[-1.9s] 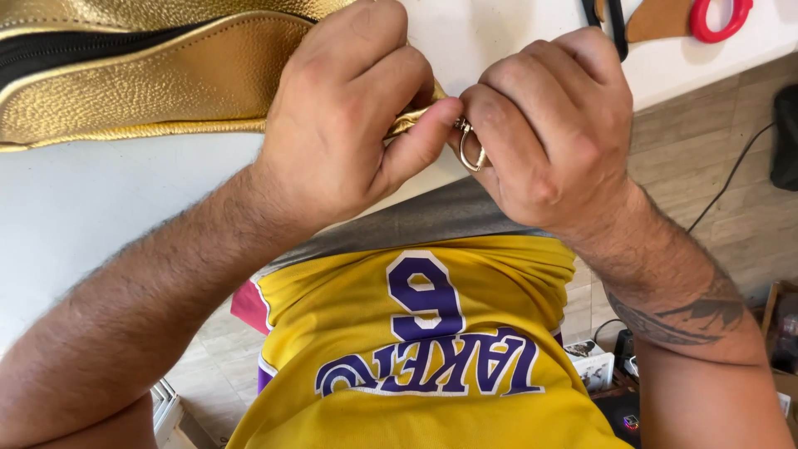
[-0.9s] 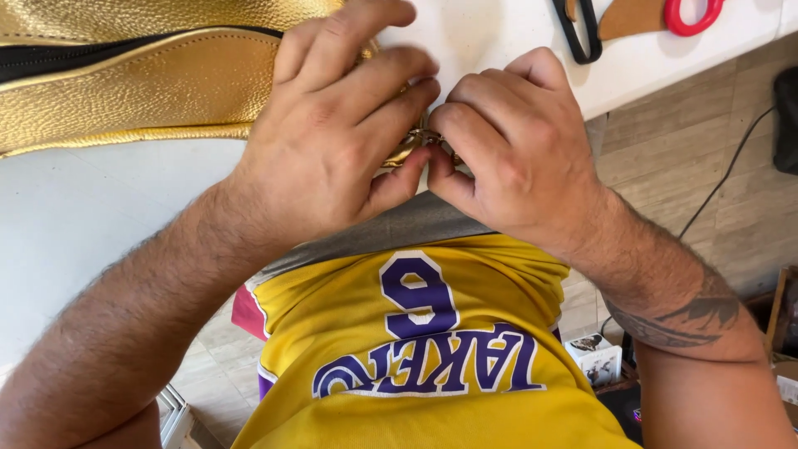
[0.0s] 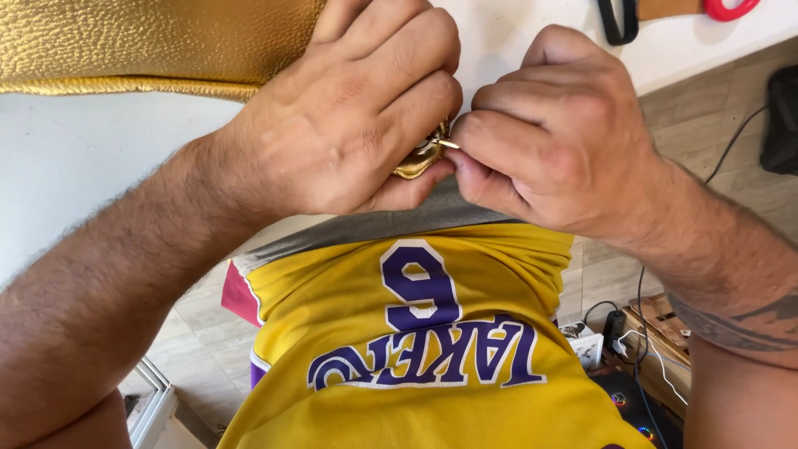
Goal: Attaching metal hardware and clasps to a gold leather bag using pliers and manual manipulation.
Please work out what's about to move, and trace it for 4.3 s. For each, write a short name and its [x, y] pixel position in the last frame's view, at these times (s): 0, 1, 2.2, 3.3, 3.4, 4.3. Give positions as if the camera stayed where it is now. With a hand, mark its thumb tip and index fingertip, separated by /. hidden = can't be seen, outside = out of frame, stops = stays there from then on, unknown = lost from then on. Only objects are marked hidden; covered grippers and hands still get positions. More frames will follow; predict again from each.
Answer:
gold leather bag: [156, 44] [163, 75] [182, 127] [213, 101] [221, 102] [249, 100]
metal swivel clasp with gold leather tab: [446, 143] [489, 131] hidden [516, 195] [516, 195] hidden
left hand: [467, 153]/[418, 118] [487, 137]/[441, 93] [452, 122]/[421, 130] [463, 169]/[439, 213] [464, 179]/[442, 213] [476, 168]/[436, 210]
right hand: [447, 139]/[498, 150] [469, 107]/[484, 122] [459, 153]/[487, 144] [479, 198]/[495, 177] [475, 198]/[478, 177] [466, 206]/[510, 214]

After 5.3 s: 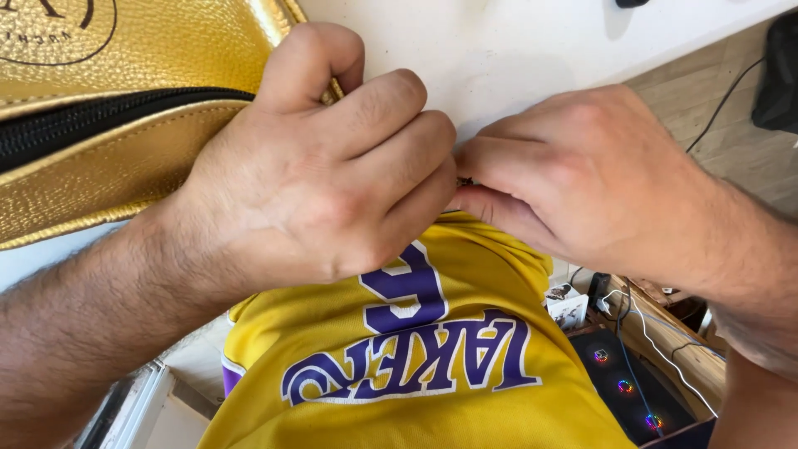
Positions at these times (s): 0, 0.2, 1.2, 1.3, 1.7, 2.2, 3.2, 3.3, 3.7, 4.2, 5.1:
gold leather bag: [137, 94] [131, 92] [74, 122] [75, 125] [36, 129] [16, 242] outside hidden hidden [342, 350] [305, 376]
metal swivel clasp with gold leather tab: [464, 182] [464, 181] [464, 176] [465, 188] [466, 249] [483, 365] [491, 283] [481, 261] [420, 212] [437, 287] [404, 323]
left hand: [447, 121]/[399, 168] [455, 121]/[408, 163] [425, 109]/[382, 180] [430, 115]/[387, 183] [429, 212]/[416, 209] [414, 290]/[429, 302] [467, 250]/[462, 222] [477, 241]/[437, 233] [399, 235]/[426, 171] [463, 406]/[468, 229] [402, 374]/[418, 263]
right hand: [442, 190]/[496, 183] [439, 183]/[513, 178] [439, 182]/[482, 167] [444, 190]/[479, 173] [442, 271]/[476, 243] [508, 341]/[448, 311] [465, 275]/[449, 304] [453, 258]/[462, 286] [418, 219]/[459, 245] [444, 289]/[462, 244] [430, 307]/[429, 283]

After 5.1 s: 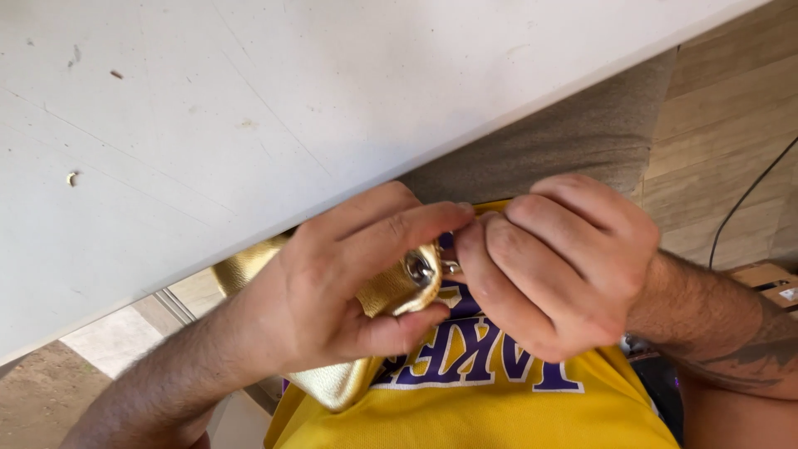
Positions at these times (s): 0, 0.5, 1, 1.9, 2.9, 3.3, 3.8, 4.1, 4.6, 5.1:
gold leather bag: [362, 306] [309, 363] [354, 312] [241, 276] [293, 278] [297, 272] [302, 265] [305, 265] [314, 260] [315, 262]
metal swivel clasp with gold leather tab: [449, 266] [444, 273] [435, 284] [443, 293] [434, 236] [426, 244] [474, 252] [466, 258] [453, 266] [450, 263]
left hand: [446, 308]/[462, 215] [401, 305]/[464, 207] [436, 314]/[451, 246] [423, 317]/[434, 267] [412, 309]/[413, 262] [417, 306]/[425, 257] [419, 300]/[431, 253] [425, 303]/[433, 257] [431, 303]/[441, 262] [435, 309]/[448, 268]
right hand: [472, 246]/[473, 235] [458, 250]/[462, 235] [463, 283]/[467, 261] [457, 278]/[455, 263] [413, 262]/[402, 236] [431, 265]/[419, 253] [440, 263]/[434, 246] [444, 252]/[440, 244] [448, 267]/[461, 250] [464, 271]/[468, 265]

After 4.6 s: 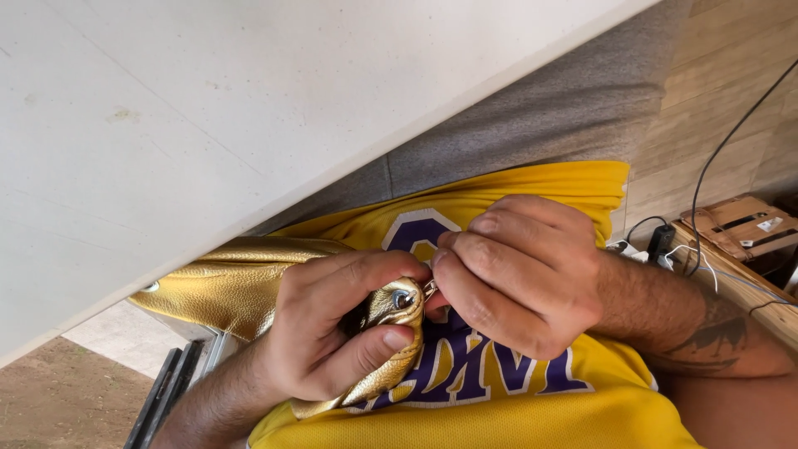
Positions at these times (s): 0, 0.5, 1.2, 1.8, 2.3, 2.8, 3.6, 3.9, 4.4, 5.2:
metal swivel clasp with gold leather tab: [431, 288] [427, 284] [421, 279] [426, 287] [421, 286] [421, 277] [416, 274] [415, 273] [413, 269] [413, 264]
left hand: [406, 335]/[418, 271] [412, 347]/[427, 281] [403, 335]/[404, 263] [413, 342]/[412, 268] [387, 325]/[398, 259] [384, 320]/[402, 254] [382, 320]/[400, 262] [378, 316]/[400, 260] [369, 309]/[397, 254] [364, 306]/[392, 251]
right hand: [425, 293]/[441, 263] [445, 303]/[450, 287] [403, 287]/[423, 255] [417, 300]/[421, 264] [420, 293]/[426, 268] [426, 292]/[432, 268] [417, 284]/[411, 251] [419, 285]/[415, 252] [417, 279]/[414, 247] [415, 276]/[410, 246]

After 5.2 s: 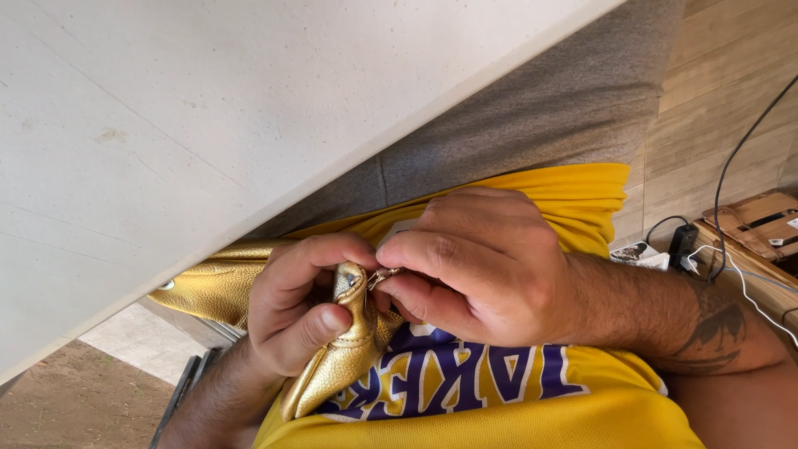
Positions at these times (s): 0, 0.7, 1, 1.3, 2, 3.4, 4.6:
gold leather bag: [234, 291] [226, 292] [222, 288] [212, 290] [201, 295] [216, 282] [213, 290]
metal swivel clasp with gold leather tab: [385, 273] [397, 254] [390, 250] [388, 241] [360, 247] hidden [385, 256]
left hand: [340, 315]/[374, 260] [331, 301]/[365, 248] [323, 294]/[362, 243] [318, 294]/[355, 243] [330, 301]/[353, 242] [356, 281]/[371, 233] [356, 295]/[384, 248]
right hand: [386, 285]/[383, 255] [372, 267]/[372, 236] [361, 264]/[363, 231] [357, 258]/[362, 228] [362, 257]/[362, 226] [367, 259]/[373, 227] [390, 268]/[385, 234]

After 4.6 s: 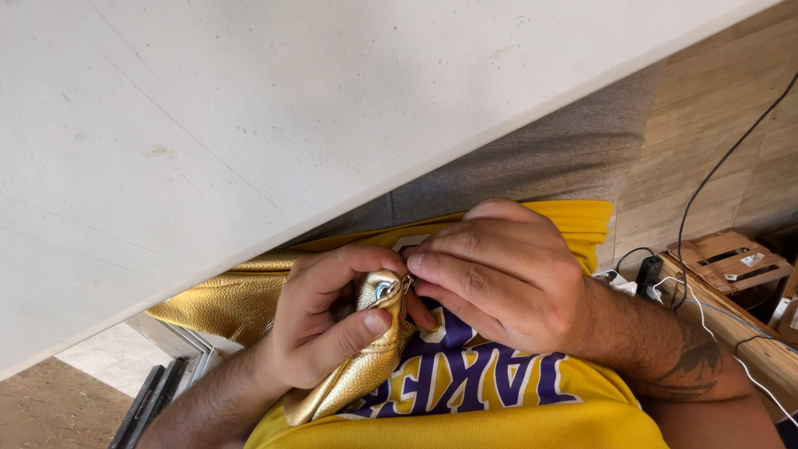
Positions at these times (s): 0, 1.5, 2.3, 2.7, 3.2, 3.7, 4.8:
gold leather bag: [249, 306] [256, 347] [371, 379] [351, 377] [307, 385] [282, 346] hidden
metal swivel clasp with gold leather tab: [409, 281] [425, 295] [577, 311] [569, 301] [523, 317] [483, 277] hidden
red-handled scissors: hidden hidden hidden hidden outside [708, 249] outside
left hand: [383, 316]/[405, 273] [401, 336]/[420, 284] [540, 354]/[539, 298] [505, 357]/[511, 305] [451, 382]/[465, 322] [442, 365]/[435, 302] unknown
right hand: [413, 292]/[410, 261] [413, 286]/[426, 274] [584, 329]/[574, 276] unknown

